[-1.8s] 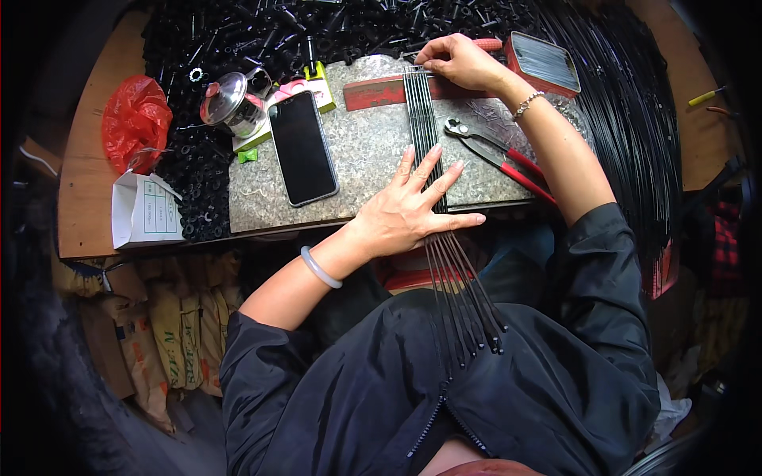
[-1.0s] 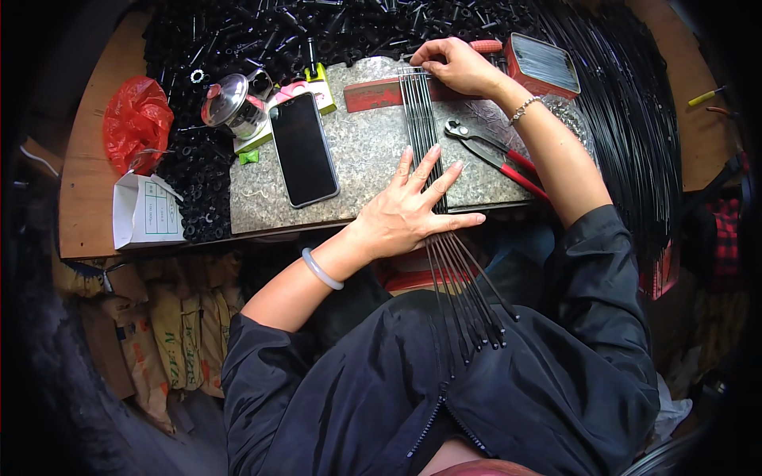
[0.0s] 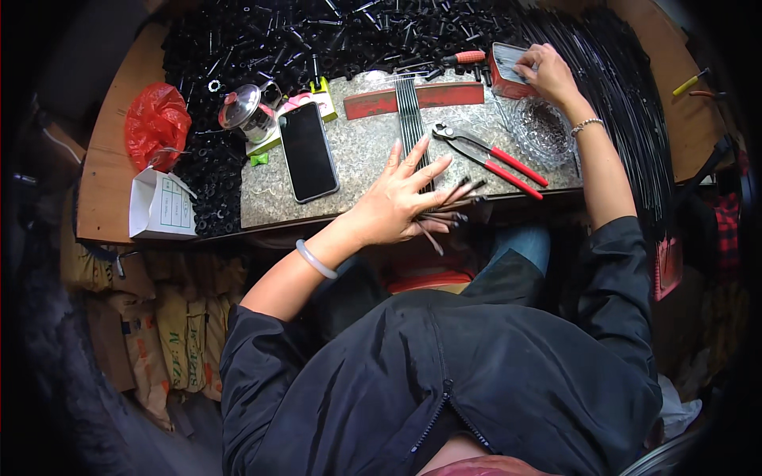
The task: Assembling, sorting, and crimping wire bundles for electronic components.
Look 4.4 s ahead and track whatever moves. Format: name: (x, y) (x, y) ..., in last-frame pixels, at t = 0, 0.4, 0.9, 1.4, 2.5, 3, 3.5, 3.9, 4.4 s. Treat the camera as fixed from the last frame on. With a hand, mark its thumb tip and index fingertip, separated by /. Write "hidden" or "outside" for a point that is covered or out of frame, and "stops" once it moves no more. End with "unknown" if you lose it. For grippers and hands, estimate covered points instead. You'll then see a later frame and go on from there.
bundle of black metal ribs: (418, 161) (428, 168) (432, 177) (431, 181) (429, 174) (424, 185) (532, 273) (506, 267) (471, 260)
thin silver wire: hidden (523, 42) (512, 223) (491, 241) (450, 259) (487, 168) (355, 290) hidden hidden
left hand: (437, 223)/(465, 195) (477, 213)/(494, 176) (464, 225)/(476, 204) (465, 239)/(469, 216) (478, 249)/(477, 219) (412, 197)/(437, 139) (456, 258)/(456, 253) (411, 274)/(400, 247) (532, 263)/(479, 114)
right hand: (519, 66)/(524, 64) (531, 48)/(530, 42) (530, 233)/(541, 223) (515, 241)/(512, 229) (485, 268)/(483, 248) (418, 236)/(428, 218) (650, 265)/(619, 258) (409, 256)/(403, 242) (430, 279)/(422, 277)

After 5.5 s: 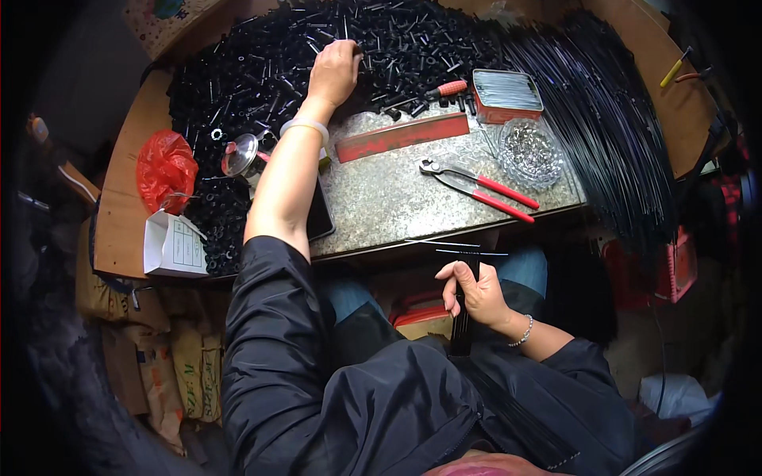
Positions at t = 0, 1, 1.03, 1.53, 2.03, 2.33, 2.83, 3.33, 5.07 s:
bundle of black metal ribs: (470, 357) (456, 377) (455, 381) (455, 386) (451, 385) (451, 386) (452, 384) stops
thin silver wire: (443, 243) (428, 279) (426, 282) (443, 286) stops
thin silver wire: (472, 252) (463, 278) (461, 281) (451, 283) (448, 284) (448, 285) (449, 283) (453, 280) (443, 277)
slim black plastic sleeve: hidden (363, 256) (362, 263) (385, 272) (399, 268) (413, 266) (418, 263) (427, 272) (428, 270)
stepped black plastic hub: hidden (351, 256) (350, 264) (373, 279) (378, 268) (385, 268) (390, 270) (378, 288) (389, 278)
left hand: (358, 55)/(355, 47) (375, 258)/(391, 253) (372, 267)/(389, 262) (394, 279)/(411, 272) (393, 265)/(408, 265) (406, 264)/(424, 252) (416, 266)/(429, 266) (405, 278)/(428, 262) (422, 290)/(427, 284)
right hand: (458, 263)/(440, 280) (452, 301)/(443, 301) (450, 302)/(442, 301) (440, 305)/(432, 297) (440, 305)/(434, 305) (443, 304)/(433, 305) (442, 303)/(432, 305) (439, 304)/(424, 297) (454, 288)/(418, 320)

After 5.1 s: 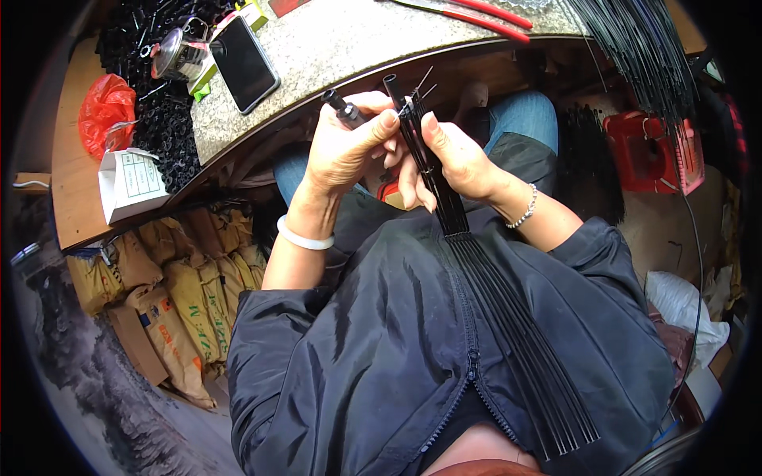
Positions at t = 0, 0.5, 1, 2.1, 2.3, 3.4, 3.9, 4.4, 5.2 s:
bundle of black metal ribs: (463, 248) (460, 244) (460, 244) (457, 242) (458, 243) (454, 245) (473, 259) (402, 95) (366, 103)
thin silver wire: (414, 95) (418, 87) (414, 88) (420, 84) (422, 85) (434, 87) hidden hidden (443, 59)
thin silver wire: (419, 100) (427, 96) (428, 95) (429, 94) (430, 94) (420, 102) hidden hidden (436, 73)
slim black plastic sleeve: (396, 93) (399, 86) (400, 84) (403, 92) (403, 89) (420, 114) hidden hidden hidden
stepped black plastic hub: (345, 111) (338, 142) (305, 90) (387, 55) (381, 52) (403, 64) (458, 141) (349, 9) (357, 17)
left hand: (392, 118)/(399, 113) (386, 115)/(377, 102) (303, 78)/(313, 58) (382, 61)/(412, 59) (390, 70)/(415, 69) (417, 120)/(420, 73) (431, 205)/(446, 157) (328, 50)/(383, 27) (379, 67)/(358, 35)
right hand: (435, 108)/(397, 166) (429, 107)/(413, 163) (431, 108)/(416, 164) (429, 106)/(414, 162) (430, 108)/(415, 165) (444, 112)/(429, 169) (465, 183)/(439, 213) (382, 76)/(388, 120) (390, 88)/(384, 75)

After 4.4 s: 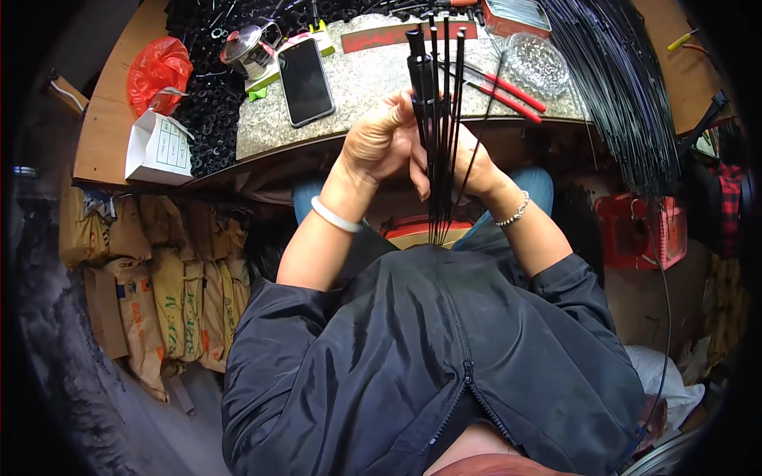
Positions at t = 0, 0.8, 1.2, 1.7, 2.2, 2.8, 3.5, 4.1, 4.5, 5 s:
bundle of black metal ribs: (442, 149) (417, 148) (414, 150) (412, 148) (412, 147) (414, 144) (413, 148) (411, 150) (415, 152) (408, 151)
thin silver wire: hidden (471, 138) (436, 120) (428, 114) (426, 115) (424, 111) (423, 109) (422, 111) (427, 115) (418, 113)
stepped black plastic hub: (420, 71) (427, 81) (418, 80) (407, 77) (406, 75) (404, 74) (400, 76) (395, 77) (401, 81) (389, 80)
left hand: (398, 99)/(437, 93) (434, 123)/(424, 94) (426, 123)/(418, 97) (425, 117)/(414, 96) (421, 115)/(404, 90) (413, 114)/(409, 91) (412, 113)/(407, 92) (413, 114)/(403, 88) (414, 122)/(412, 95) (397, 122)/(400, 95)
right hand: (434, 131)/(425, 166) (436, 141)/(433, 130) (436, 136)/(427, 131) (427, 127)/(423, 123) (428, 131)/(422, 120) (424, 134)/(414, 122) (423, 124)/(410, 120) (421, 128)/(416, 126) (426, 132)/(414, 126) (426, 138)/(425, 127)

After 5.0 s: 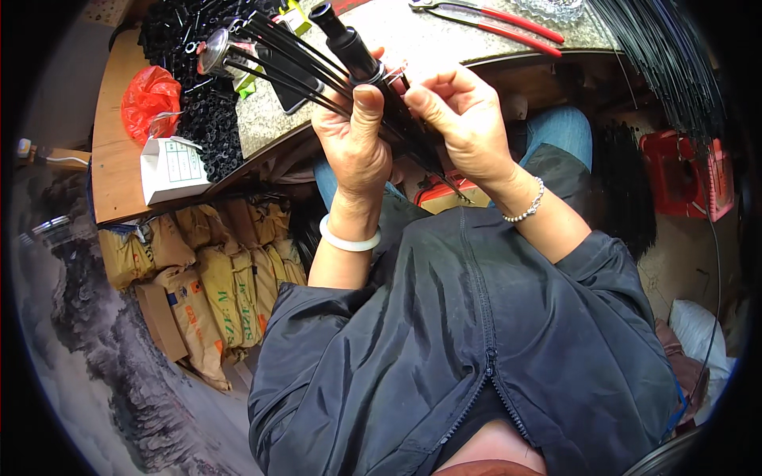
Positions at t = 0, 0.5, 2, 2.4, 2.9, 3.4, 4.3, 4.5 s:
left hand: (365, 91)/(369, 56) (375, 88)/(375, 56) (365, 99)/(367, 55) (361, 105)/(375, 55) (354, 103)/(371, 52) (350, 99)/(357, 50) (351, 99)/(362, 53) (356, 102)/(369, 54)
right hand: (411, 98)/(410, 85) (407, 76)/(395, 80) (402, 82)/(397, 95) (410, 86)/(401, 91) (404, 89)/(399, 98) (394, 98)/(395, 83) (398, 99)/(388, 88) (403, 90)/(387, 87)

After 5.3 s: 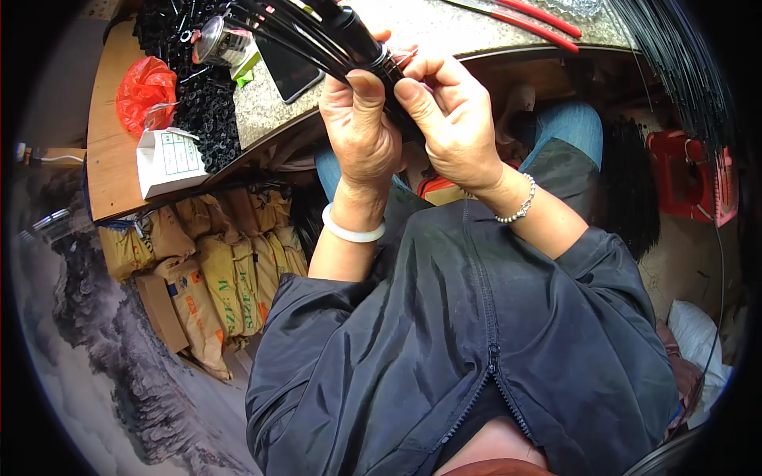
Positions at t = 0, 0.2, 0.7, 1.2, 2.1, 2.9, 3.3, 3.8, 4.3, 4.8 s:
bundle of black metal ribs: (388, 101) (389, 106) (399, 105) (355, 72) (350, 104) (299, 103) (302, 97) (322, 96) (337, 103) (342, 102)
thin silver wire: (401, 57) (402, 62) (405, 60) (354, 40) (366, 86) (304, 82) (307, 73) (331, 74) (348, 85) (355, 83)
stepped black plastic hub: (350, 33) (341, 36) (363, 36) (298, 22) (306, 46) (240, 69) (257, 53) (279, 42) (299, 44) (307, 41)
red-handled pincers: (506, 13) (506, 13) (506, 13) (506, 13) (506, 13) (483, 6) (483, 45) (453, 86) (469, 148) (466, 125)
left hand: (349, 84)/(364, 34) (348, 92)/(365, 38) (362, 92)/(382, 37) (389, 71)/(377, 12) (393, 61)/(401, 30) (348, 54)/(352, 27) (341, 52)/(340, 26) (369, 58)/(369, 30) (387, 76)/(386, 32) (393, 68)/(400, 38)
right hand: (397, 90)/(396, 78) (404, 94)/(398, 82) (412, 80)/(402, 78) (388, 134)/(393, 109) (398, 105)/(404, 96) (512, 31)/(525, 21) (529, 98)/(520, 63) (539, 139)/(559, 116) (551, 223)/(511, 193) (525, 199)/(484, 113)

